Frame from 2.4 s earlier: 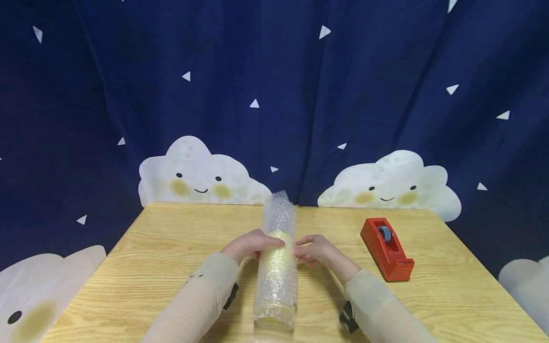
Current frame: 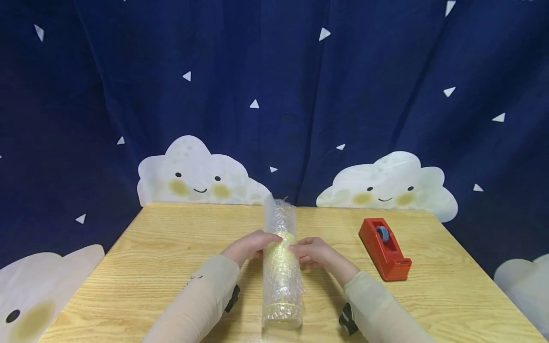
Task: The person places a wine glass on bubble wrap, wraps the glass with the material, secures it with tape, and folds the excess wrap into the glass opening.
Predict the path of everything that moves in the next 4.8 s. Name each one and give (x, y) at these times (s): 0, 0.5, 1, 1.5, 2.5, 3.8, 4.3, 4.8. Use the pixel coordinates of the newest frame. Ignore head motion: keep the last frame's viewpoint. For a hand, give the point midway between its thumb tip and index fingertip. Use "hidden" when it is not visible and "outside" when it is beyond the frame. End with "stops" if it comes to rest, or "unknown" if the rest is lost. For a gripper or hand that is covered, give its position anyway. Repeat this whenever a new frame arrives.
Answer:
strip of clear tape: hidden hidden hidden hidden hidden hidden (397, 229) (398, 246)
right hand: (296, 247) (298, 247) (298, 247) (308, 249) (398, 255) unknown

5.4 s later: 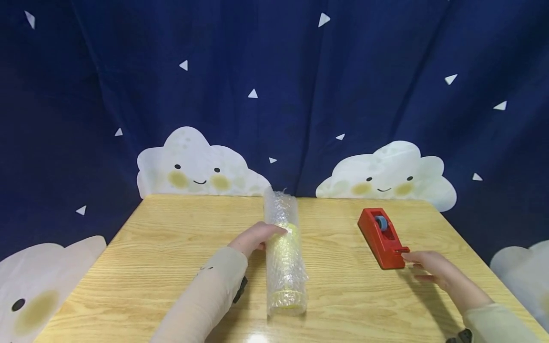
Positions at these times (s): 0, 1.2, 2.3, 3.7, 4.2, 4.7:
strip of clear tape: (396, 247) (402, 256) hidden (404, 256) (413, 263) (409, 268)

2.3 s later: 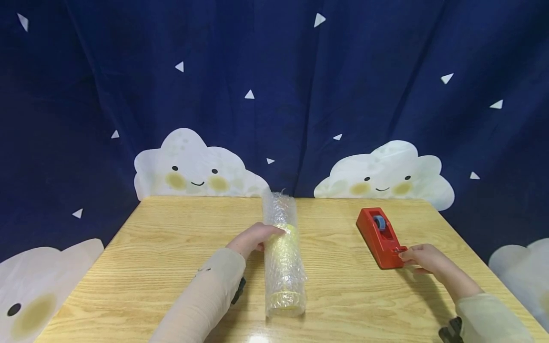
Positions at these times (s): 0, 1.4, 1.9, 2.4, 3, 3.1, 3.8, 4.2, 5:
strip of clear tape: hidden (402, 256) (412, 263) (408, 268) (354, 249) (345, 246) (289, 226) (286, 230) (284, 234)

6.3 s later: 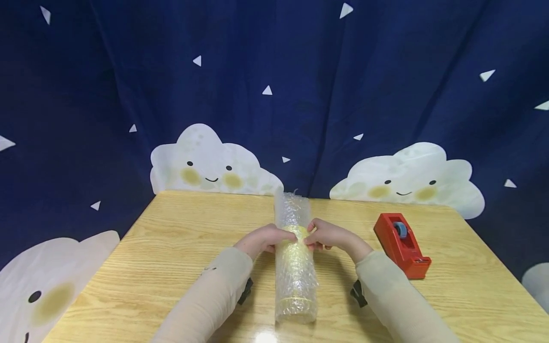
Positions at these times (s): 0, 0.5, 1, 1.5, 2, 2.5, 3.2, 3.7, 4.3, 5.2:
yellow wine glass in bubble wrap: (295, 257) (294, 258) (294, 258) (294, 257) (294, 257) (293, 257) (295, 256) (300, 244) (303, 233) (305, 218)
left hand: (291, 238) (291, 238) (291, 239) (290, 238) (291, 239) (289, 239) (293, 239) (299, 224) (298, 214) (298, 209)
right hand: (309, 237) (309, 237) (310, 238) (311, 244) (308, 248) (309, 247) (305, 246) (312, 232) (315, 222) (316, 215)

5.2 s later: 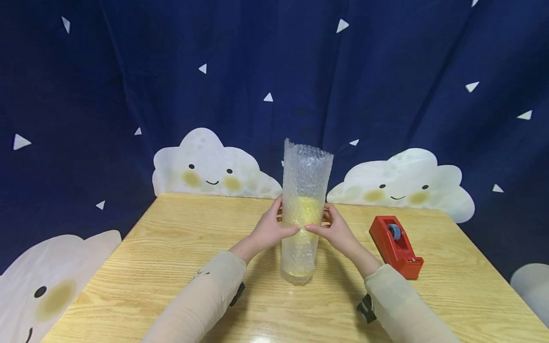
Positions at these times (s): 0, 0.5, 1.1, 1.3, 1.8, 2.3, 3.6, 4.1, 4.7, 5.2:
yellow wine glass in bubble wrap: (303, 218) (304, 212) (303, 212) (302, 212) (303, 212) (304, 213) (301, 223) (299, 223) (299, 229) (300, 230)
left hand: (297, 210) (295, 210) (294, 212) (293, 212) (288, 201) (290, 199) (295, 197) (288, 190) (296, 197) (294, 201)
right hand: (313, 216) (314, 215) (310, 218) (309, 218) (309, 219) (310, 220) (309, 202) (312, 208) (308, 202) (309, 202)

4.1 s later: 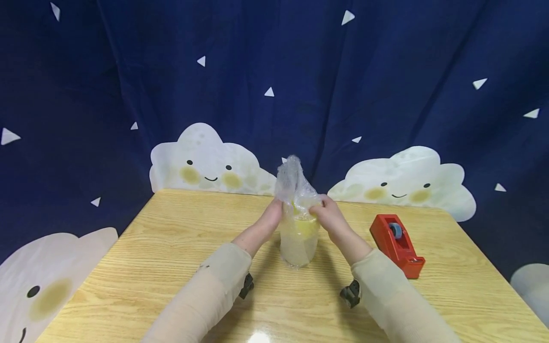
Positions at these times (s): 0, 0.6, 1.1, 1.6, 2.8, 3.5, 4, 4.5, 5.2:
yellow wine glass in bubble wrap: (300, 222) (300, 228) (301, 229) (300, 230) (301, 230) (301, 233) stops
left hand: (288, 188) (297, 196) (295, 199) (296, 197) (293, 203) (295, 205) (295, 202) (299, 208) (296, 209)
right hand: (314, 207) (310, 200) (310, 201) (309, 204) (312, 209) (310, 211) (305, 214) (310, 214) (310, 208)

